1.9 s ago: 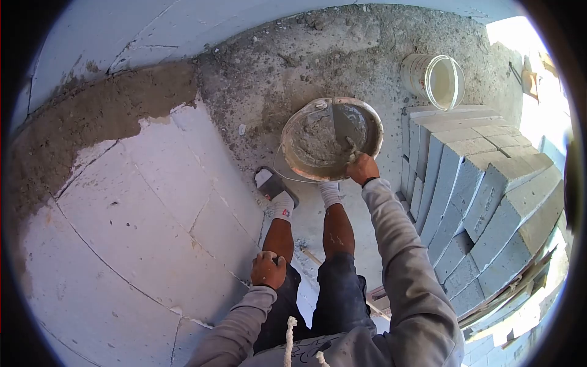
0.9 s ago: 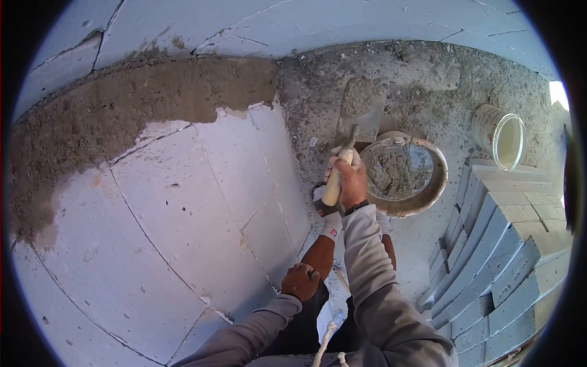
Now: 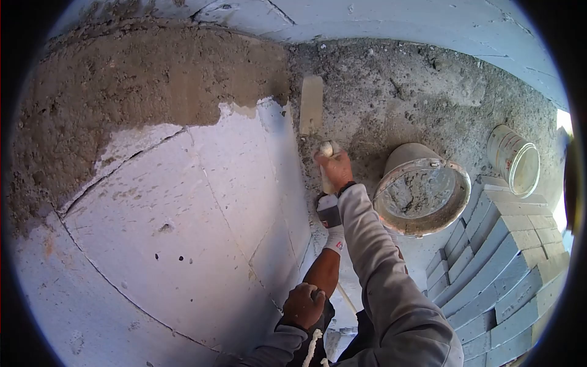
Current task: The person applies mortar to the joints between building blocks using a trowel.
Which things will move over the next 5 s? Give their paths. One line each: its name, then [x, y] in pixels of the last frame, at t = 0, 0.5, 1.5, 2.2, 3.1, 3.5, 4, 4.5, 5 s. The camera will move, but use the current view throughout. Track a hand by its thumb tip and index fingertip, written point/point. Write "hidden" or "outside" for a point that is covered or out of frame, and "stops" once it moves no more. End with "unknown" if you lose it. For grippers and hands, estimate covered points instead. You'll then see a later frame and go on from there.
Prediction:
metal trowel with wooden handle: [314, 127] [290, 107] [445, 209] [413, 206] [308, 154] [314, 104] [299, 88] [285, 95] [297, 100]
left hand: [321, 293]/[314, 290] [322, 290]/[314, 285] [337, 300]/[328, 296] [337, 300]/[328, 296] [322, 296]/[315, 294] [322, 291]/[315, 291] [308, 278]/[300, 274] stops
right hand: [316, 153]/[319, 152] [300, 132]/[310, 128] [440, 239]/[444, 231] [406, 255]/[408, 242] [278, 194]/[291, 181] [317, 127]/[321, 128] [300, 110]/[306, 112] [293, 124]/[302, 122] [298, 131]/[302, 127]

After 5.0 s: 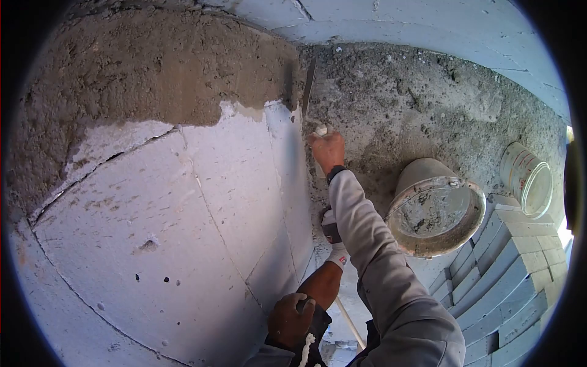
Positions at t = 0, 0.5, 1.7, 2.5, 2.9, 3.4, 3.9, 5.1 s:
metal trowel with wooden handle: [308, 106] [270, 134] [261, 135] [205, 188] [450, 248] [477, 101] [434, 103] [402, 78]
left hand: [311, 302]/[303, 297] [316, 303]/[305, 298] [316, 302]/[307, 297] [327, 316]/[318, 311] [359, 289]/[350, 277] [388, 229]/[371, 215] [399, 262]/[387, 247] [383, 237]/[376, 221]
right hand: [307, 139]/[312, 135] [294, 160]/[302, 147] [292, 169]/[301, 154] [262, 235]/[273, 213] [452, 279]/[462, 270] [475, 127]/[479, 119] [450, 137]/[453, 123] [427, 90]/[431, 83]

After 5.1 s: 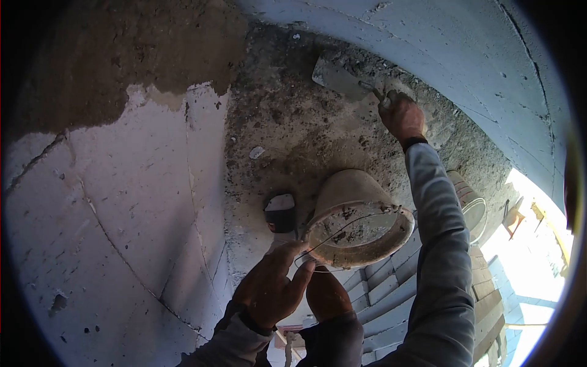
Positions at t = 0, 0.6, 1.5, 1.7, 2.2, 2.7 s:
metal trowel with wooden handle: [358, 86] [303, 118] [297, 66] [292, 68] [349, 84] [411, 256]
left hand: [308, 266]/[300, 245] [303, 267]/[294, 244] [299, 267]/[290, 243] [301, 266]/[291, 244] [306, 264]/[298, 246] [332, 267]/[327, 254]
right hand: [382, 107]/[389, 100] [329, 125]/[333, 117] [315, 71]/[325, 68] [312, 72]/[320, 70] [370, 118]/[384, 107] [407, 287]/[410, 283]

